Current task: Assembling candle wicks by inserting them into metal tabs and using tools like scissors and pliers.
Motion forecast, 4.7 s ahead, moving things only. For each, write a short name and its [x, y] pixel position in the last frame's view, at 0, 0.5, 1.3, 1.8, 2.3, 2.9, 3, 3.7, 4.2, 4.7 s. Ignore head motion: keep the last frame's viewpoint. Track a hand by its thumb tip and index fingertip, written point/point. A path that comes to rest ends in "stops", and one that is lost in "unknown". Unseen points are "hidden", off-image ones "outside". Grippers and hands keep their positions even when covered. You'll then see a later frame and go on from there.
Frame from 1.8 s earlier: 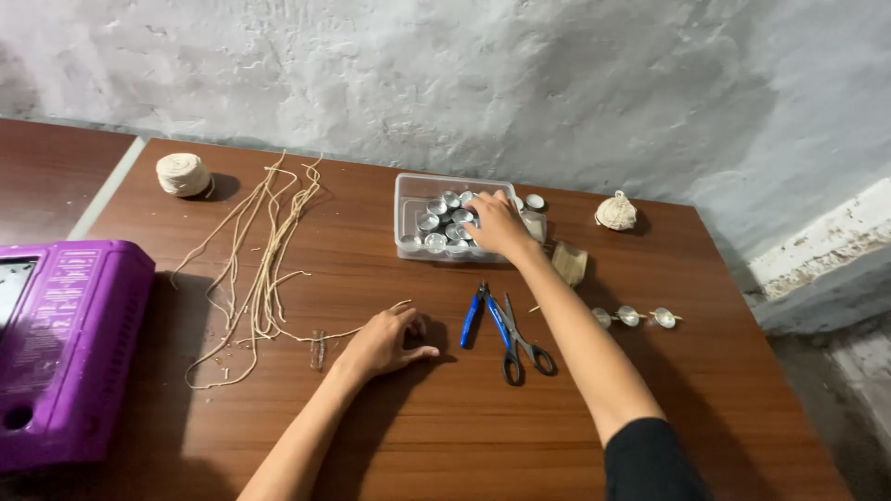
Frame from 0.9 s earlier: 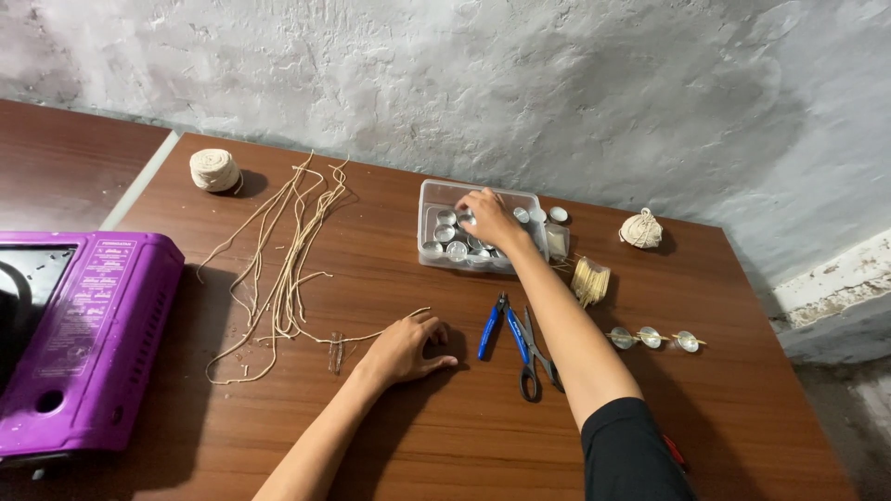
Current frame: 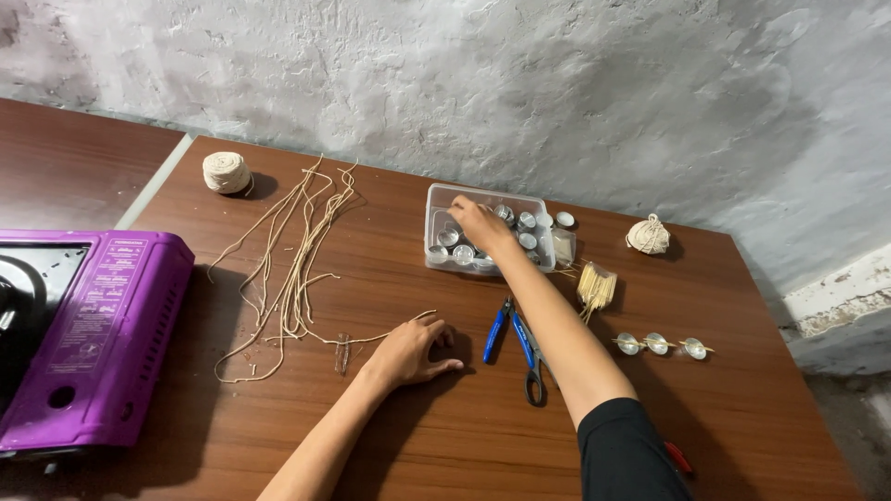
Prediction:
small aluminum tealight cup: hidden [477, 209] [478, 396] stops
black-handled scissors: [536, 370] [536, 370] [536, 370] [546, 361] [554, 373] [498, 354] [480, 354] [470, 358] [467, 358] [476, 362]
long waxed wick string: [306, 330] [306, 330] [306, 330] [312, 330] [311, 326] [311, 319] [309, 317] [318, 312] stops
left hand: [459, 366]/[449, 342] [459, 365]/[451, 341] [394, 323]/[390, 314] [424, 314]/[408, 317] [423, 303]/[426, 300] [430, 306]/[435, 305] [433, 309]/[438, 308] [445, 318]/[450, 315] stops
right hand: [472, 234]/[456, 227] [473, 224]/[473, 203] [476, 406]/[486, 365] [538, 385]/[552, 363] [549, 397]/[559, 390] [491, 372]/[488, 361] [472, 372]/[473, 361] [452, 369]/[453, 366] [450, 371]/[456, 377] [452, 372]/[458, 373]

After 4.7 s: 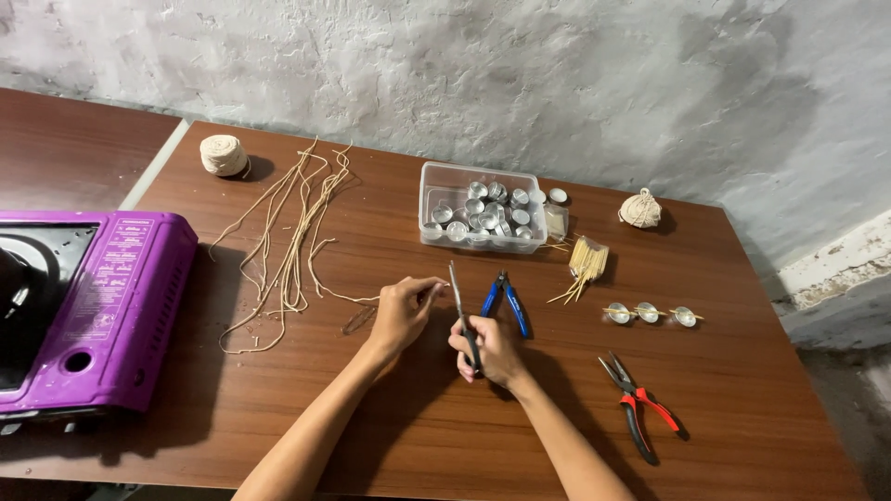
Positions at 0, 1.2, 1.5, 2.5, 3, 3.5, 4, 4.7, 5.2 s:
black-handled scissors: [464, 320] [581, 372] [602, 405] stops
blue-handled wire cutters: [503, 296] [503, 296] [503, 296] [503, 296] [503, 296] [503, 303] [505, 298] [483, 314] [480, 308]
short piece of wick: hidden [462, 308] [489, 339] [509, 352] [519, 359] stops
small bundle of thin wire: [358, 320] [358, 320] [358, 320] [419, 306] [447, 299] [443, 293] [436, 288] stops
left hand: [440, 287]/[445, 284] [458, 307]/[455, 309] [490, 341]/[477, 332] [375, 315]/[367, 309] [448, 307]/[443, 300] [443, 299]/[446, 292] [437, 295]/[439, 285] stops
right hand: [446, 338]/[451, 340] [543, 364]/[547, 336] [499, 350]/[499, 345] [486, 338]/[484, 328] [464, 294]/[463, 287] [490, 295]/[504, 277] [486, 322]/[523, 300] [499, 310]/[465, 322] [490, 305]/[464, 319]

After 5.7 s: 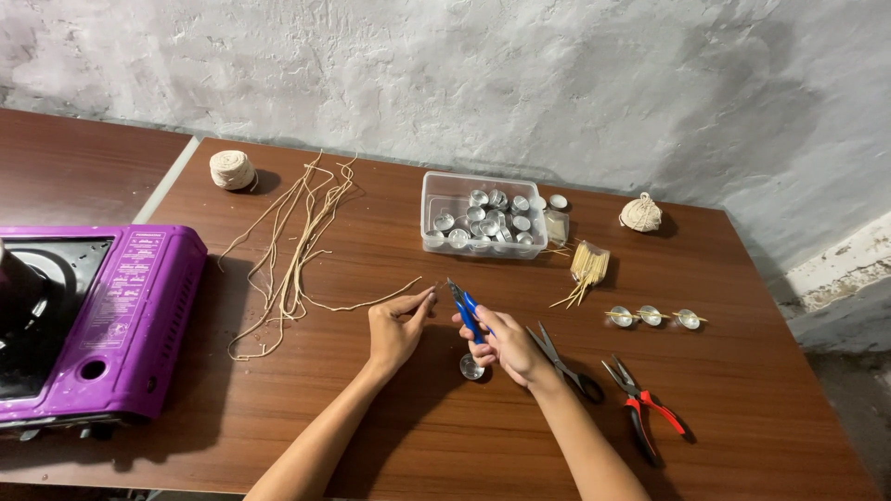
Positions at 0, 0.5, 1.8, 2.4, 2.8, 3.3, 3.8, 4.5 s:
blue-handled wire cutters: [468, 309] [459, 305] [486, 297] stops
small bundle of thin wire: [434, 289] [427, 289] hidden hidden hidden [384, 293] stops
wooden toothpick: hidden hidden hidden [564, 301] [557, 294] [519, 301] [479, 315] [473, 316]
left hand: [434, 298]/[436, 287] [423, 296]/[426, 286] [436, 312]/[433, 305] [435, 311]/[426, 306] [433, 312]/[428, 306] [435, 309]/[430, 306] [465, 316]/[476, 316] [471, 320]/[474, 318]
right hand: [474, 307]/[464, 326] [471, 296]/[463, 329] [496, 301]/[501, 287] [568, 306]/[572, 301] [561, 302]/[568, 297] [521, 307]/[519, 302] [482, 312]/[480, 303] [479, 318]/[472, 312]

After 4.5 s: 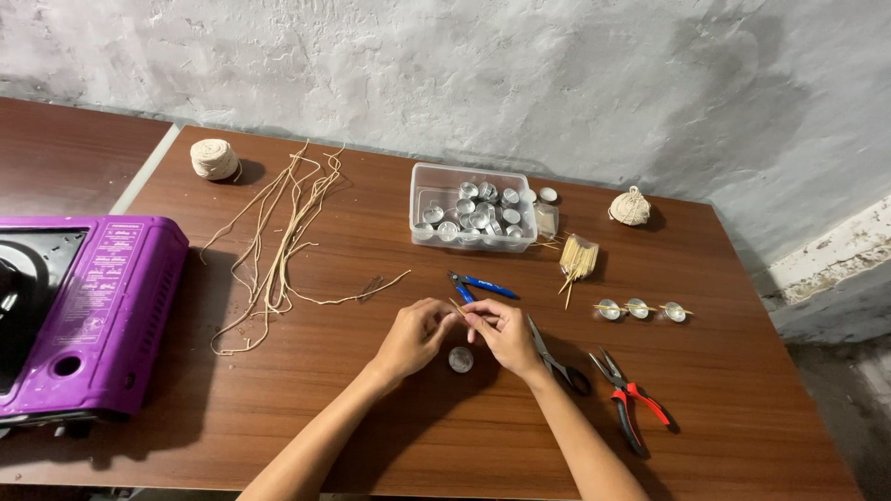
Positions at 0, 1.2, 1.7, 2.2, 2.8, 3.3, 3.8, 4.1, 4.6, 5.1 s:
wooden toothpick: [461, 312] [458, 319] [458, 316] [481, 315] [461, 322] stops
left hand: [459, 316]/[462, 314] [455, 310]/[450, 300] [465, 318]/[453, 305] [434, 368]/[433, 353] [448, 325]/[445, 321] [448, 322]/[445, 322] [452, 329]/[449, 327] [455, 327]/[452, 317] [452, 316]/[455, 317] [456, 329]/[454, 317]
right hand: [466, 313]/[460, 307] [460, 330]/[460, 328] [456, 324]/[455, 313] [482, 315]/[481, 309] [466, 327]/[461, 306] [463, 326]/[457, 310] [461, 328]/[451, 317] stops

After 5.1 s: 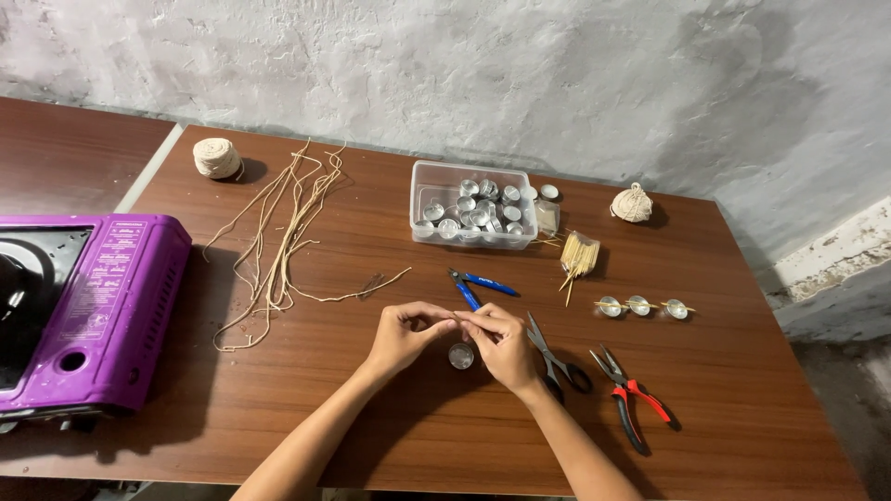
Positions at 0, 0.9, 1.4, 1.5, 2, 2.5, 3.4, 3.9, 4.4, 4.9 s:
left hand: [456, 325]/[454, 314] [460, 319]/[457, 310] [456, 315]/[456, 310] [454, 317]/[453, 313] [454, 317]/[455, 318] [461, 318]/[463, 320] [469, 327]/[467, 325] [449, 326]/[444, 329] [456, 327]/[451, 325] [441, 329]/[439, 327]

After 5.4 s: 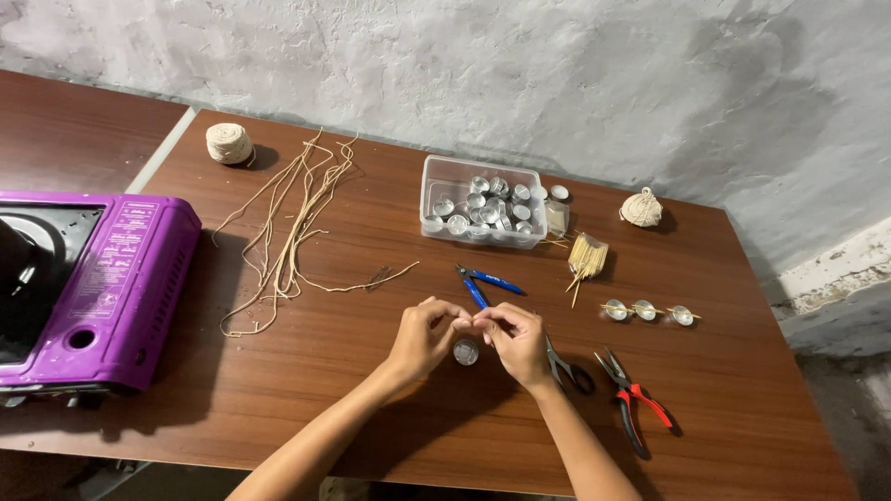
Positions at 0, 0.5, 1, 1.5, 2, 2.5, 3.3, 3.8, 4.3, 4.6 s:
left hand: [472, 322]/[466, 319] [475, 330]/[475, 311] [474, 324]/[472, 312] [464, 319]/[456, 328] stops
right hand: [474, 316]/[474, 322] [478, 309]/[477, 310] [474, 311]/[474, 311] [464, 324]/[462, 322] [457, 331]/[454, 330] [462, 327]/[462, 327] [470, 317]/[469, 316] [467, 318]/[466, 317] stops

